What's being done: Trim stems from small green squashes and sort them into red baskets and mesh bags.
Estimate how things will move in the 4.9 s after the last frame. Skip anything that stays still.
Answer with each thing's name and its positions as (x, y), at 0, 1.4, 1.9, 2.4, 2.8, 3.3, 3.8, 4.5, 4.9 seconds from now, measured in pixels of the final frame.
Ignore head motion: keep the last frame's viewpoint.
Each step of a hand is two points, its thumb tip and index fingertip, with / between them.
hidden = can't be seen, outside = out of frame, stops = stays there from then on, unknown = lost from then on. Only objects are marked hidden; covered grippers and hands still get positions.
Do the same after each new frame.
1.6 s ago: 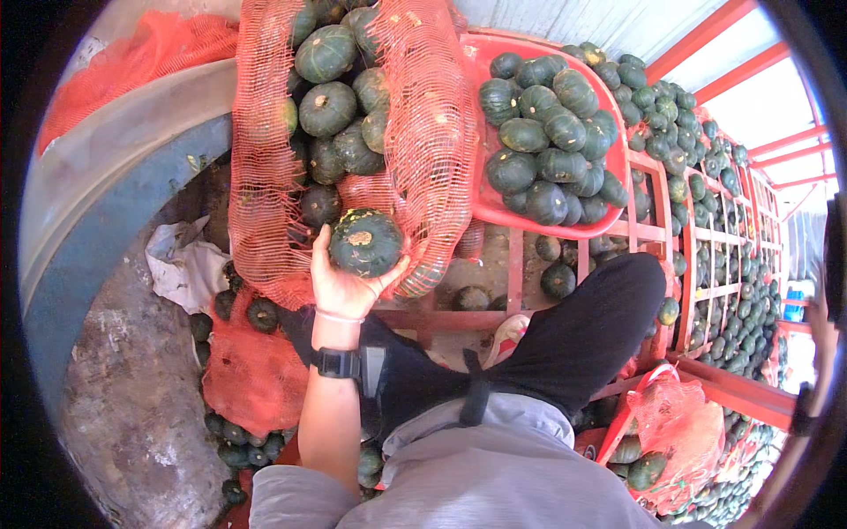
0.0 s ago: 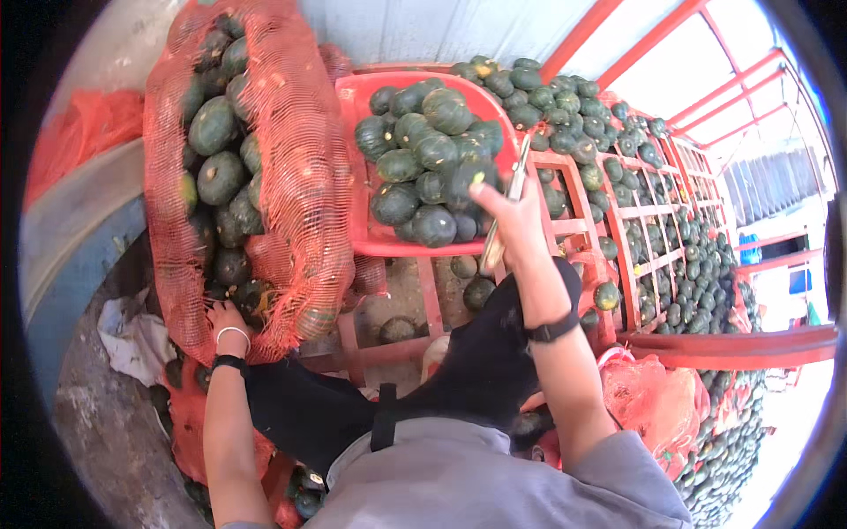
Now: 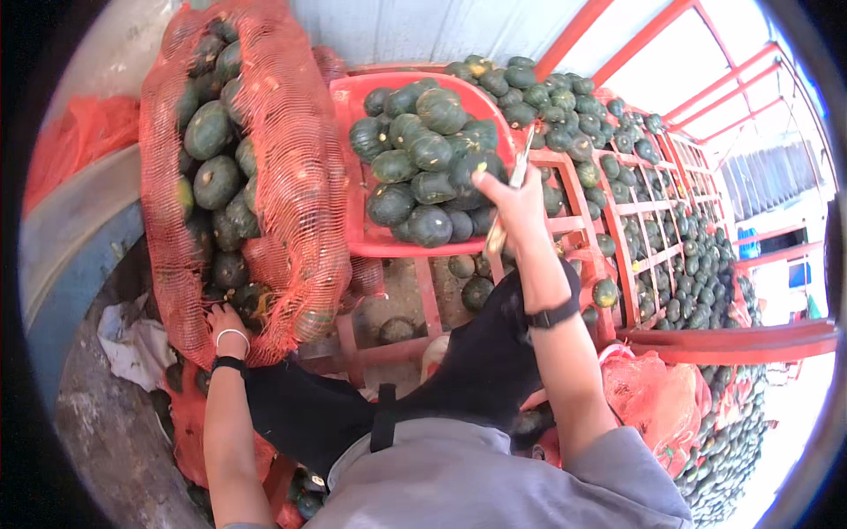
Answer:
metal pruning shears: (516, 183) (299, 317) (317, 308) (446, 122) (469, 94) (564, 161) (597, 271) (596, 329) (599, 343)
small green squash: (476, 175) (465, 189) stops
small green squash: hidden (238, 323) (252, 355) (395, 143) hidden hidden hidden hidden hidden
left hand: (242, 324)/(227, 303) (194, 319)/(234, 284) (204, 362)/(229, 327) (155, 434)/(141, 422) (232, 316)/(219, 302) (179, 313)/(162, 287) (176, 309)/(179, 272) (180, 315)/(174, 270) (188, 323)/(170, 278)
right hand: (479, 173)/(512, 159) (332, 317)/(302, 282) (300, 348)/(297, 311) (421, 134)/(429, 110) (470, 101)/(470, 82) (570, 176)/(569, 142) (588, 273)/(600, 240) (589, 330)/(609, 303) (589, 351)/(602, 320)

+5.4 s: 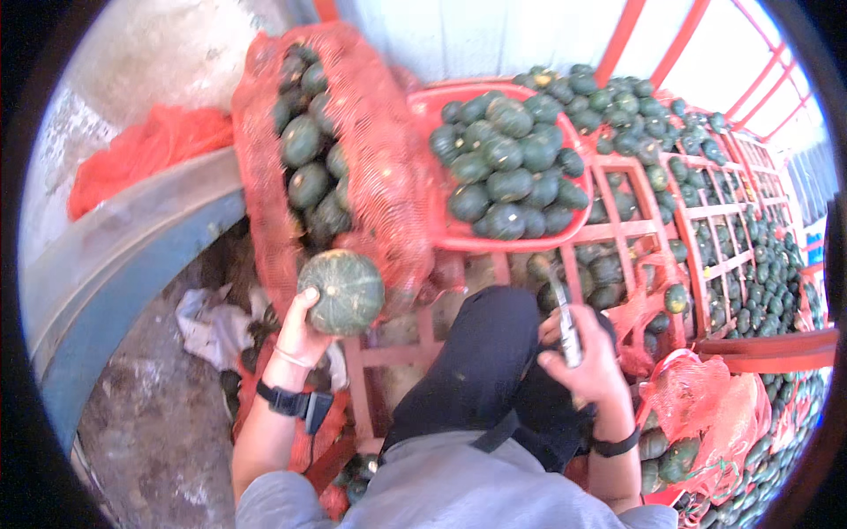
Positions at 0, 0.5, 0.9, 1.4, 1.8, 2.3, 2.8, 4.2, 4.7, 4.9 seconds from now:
metal pruning shears: (568, 333) (594, 347) (596, 340) (578, 344) (582, 348) (563, 364) (617, 374) (680, 491) (660, 411) (658, 417)
green squash with orange patch: (340, 292) (486, 69) hidden hidden hidden hidden hidden hidden hidden hidden
dark green squash with dry stem: hidden hidden (301, 263) (298, 264) (293, 274) (375, 256) (540, 275) (677, 468) (668, 379) (642, 299)
blemished squash with yellow spot: hidden hidden hidden hidden hidden (319, 281) (427, 233) hidden hidden hidden
red plastic scoop basket: (682, 443) (682, 443) (682, 443) (682, 443) (682, 443) (682, 443) (682, 443) (682, 443) (659, 380) (654, 375)
crumpled red mesh bag: (708, 413) (708, 413) (708, 413) (708, 413) (708, 413) (708, 413) (708, 413) (708, 413) (658, 345) (637, 353)
left hand: (314, 277)/(340, 256) (313, 223)/(311, 214) (317, 269)/(283, 254) (315, 266)/(273, 263) (289, 270)/(277, 264) (304, 282)/(339, 259) (477, 270)/(516, 258) (679, 468)/(693, 447) (679, 350)/(684, 366) (643, 265)/(655, 283)
right hand: (551, 352)/(563, 310) (574, 361)/(587, 332) (574, 354)/(587, 321) (559, 358)/(573, 325) (559, 361)/(574, 328) (541, 376)/(558, 344) (599, 381)/(619, 347) (684, 489)/(690, 469) (643, 420)/(663, 424) (647, 424)/(661, 424)

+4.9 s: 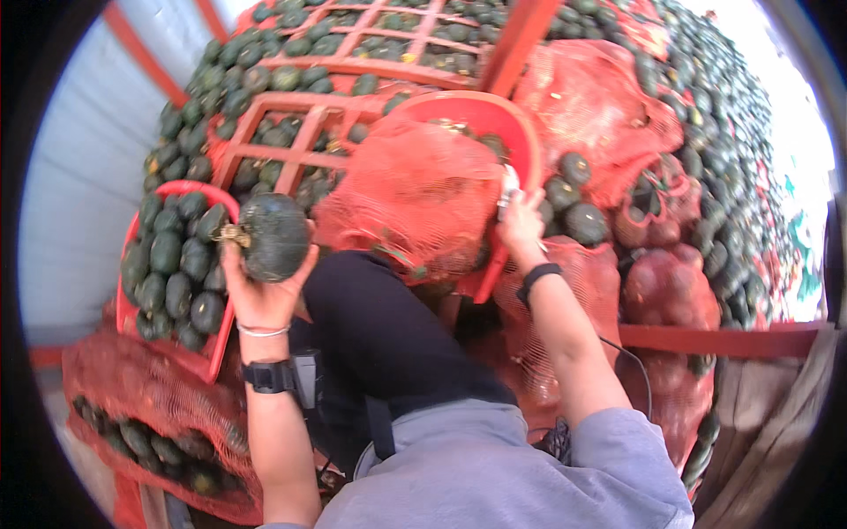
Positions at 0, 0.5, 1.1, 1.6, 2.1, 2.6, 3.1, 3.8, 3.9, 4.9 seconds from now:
metal pruning shears: (508, 192) (505, 207) (429, 233) (283, 289) (480, 231) (362, 280) (506, 115) (524, 154) (521, 154) (538, 163)
dark green squash with dry stem: (271, 237) (199, 334) (229, 317) (243, 309) (113, 314) hidden hidden hidden hidden hidden
blemished squash with yellow spot: hidden hidden hidden hidden hidden hidden (356, 249) (365, 251) (363, 253) (376, 178)
red plastic scoop basket: (447, 185) (439, 181) (354, 195) (354, 195) (354, 195) (354, 195) (354, 195) (415, 168) (414, 170) (420, 177)
crumpled red mesh bag: (413, 196) (403, 204) (347, 212) (347, 212) (347, 212) (347, 212) (421, 164) (416, 172) (414, 172) (436, 164)
left hand: (223, 240)/(266, 208) (173, 339)/(190, 313) (230, 328)/(212, 291) (235, 303)/(223, 278) (121, 294)/(101, 298) (190, 285)/(180, 267) (250, 281)/(248, 261) (368, 273)/(348, 254) (370, 274)/(349, 255) (337, 181)/(346, 176)
right hand: (509, 208)/(520, 191) (502, 211)/(509, 190) (441, 231)/(424, 209) (307, 290)/(287, 269) (471, 246)/(475, 215) (384, 273)/(371, 258) (503, 115)/(495, 96) (507, 157)/(513, 130) (504, 162)/(509, 134) (520, 156)/(518, 140)

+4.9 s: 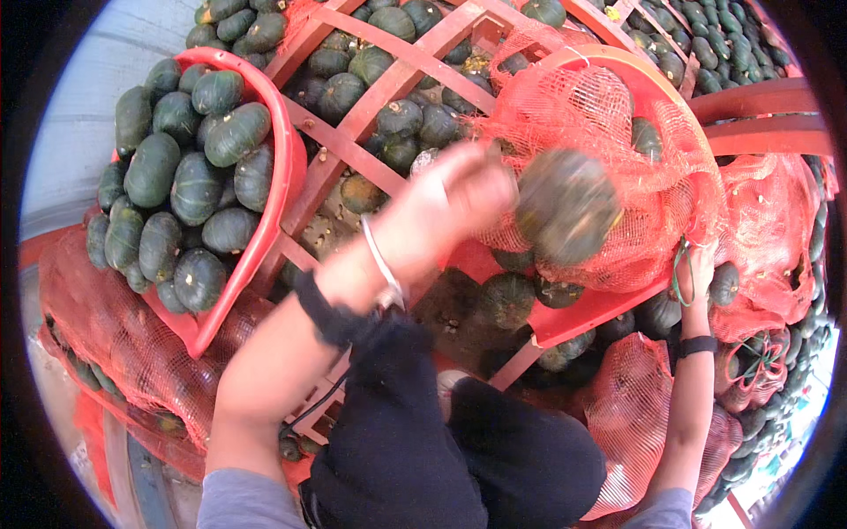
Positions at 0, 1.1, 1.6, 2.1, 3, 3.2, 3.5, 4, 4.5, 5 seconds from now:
metal pruning shears: (701, 258) (678, 321) (675, 317) (513, 325) (669, 317) (647, 295) (644, 303) (651, 290) (669, 342) hidden
blemished squash with yellow spot: (565, 205) (561, 147) (561, 147) (561, 147) (561, 147) (561, 147) (563, 158) (568, 145) (545, 199) hidden
squash with white mold: (426, 165) (424, 162) (627, 120) (592, 113) (592, 113) (592, 113) (597, 135) (590, 128) (592, 142) hidden
green and brownish squash: (507, 300) (507, 300) (507, 300) (496, 291) (683, 196) (683, 196) (679, 199) (682, 191) (718, 206) hidden
red plastic scoop basket: (589, 198) (582, 195) (582, 195) (582, 195) (582, 195) (591, 192) (590, 200) (590, 192) (571, 245) outside
crumpled red mesh bag: (602, 179) (581, 208) (581, 208) (581, 208) (581, 208) (581, 208) (583, 224) (583, 220) (571, 285) (50, 345)
left hand: (505, 181)/(510, 160) (436, 171)/(404, 144) (583, 60)/(563, 27) (479, 301)/(480, 262) (451, 72)/(445, 65) (478, 85)/(483, 105) (495, 96)/(492, 101) (518, 69)/(521, 83) (431, 95)/(436, 118) unknown
right hand: (689, 234)/(699, 217) (665, 325)/(698, 300) (657, 304)/(671, 295) (496, 341)/(522, 315) (671, 298)/(670, 298) (651, 274)/(649, 273) (646, 284)/(650, 289) (656, 268)/(659, 263) (666, 327)/(667, 315) unknown

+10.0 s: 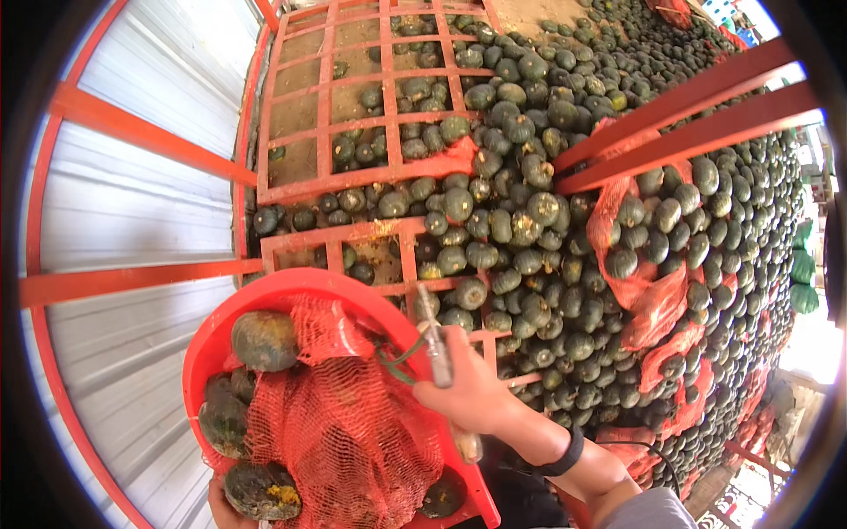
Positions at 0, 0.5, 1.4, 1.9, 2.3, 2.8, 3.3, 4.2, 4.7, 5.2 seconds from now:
metal pruning shears: (438, 357) (450, 170) outside outside outside outside outside outside outside outside
blemished squash with yellow spot: (262, 491) (189, 265) outside outside outside outside outside outside outside outside
squash with white mold: (228, 423) (204, 192) outside outside outside outside outside outside outside outside
green and brownish squash: (266, 340) (290, 133) outside outside outside outside outside outside outside outside
red plastic scoop basket: (331, 403) (295, 208) (323, 2) outside outside outside outside outside outside outside
crumpled red mesh bag: (344, 430) (300, 235) (323, 7) outside outside outside outside outside outside outside
left hand: (212, 470)/(234, 453) (164, 270)/(182, 255) (205, 37)/(219, 43) outside outside outside outside outside outside outside
right hand: (424, 382)/(446, 348) (417, 179)/(443, 166) outside outside outside outside outside outside outside outside

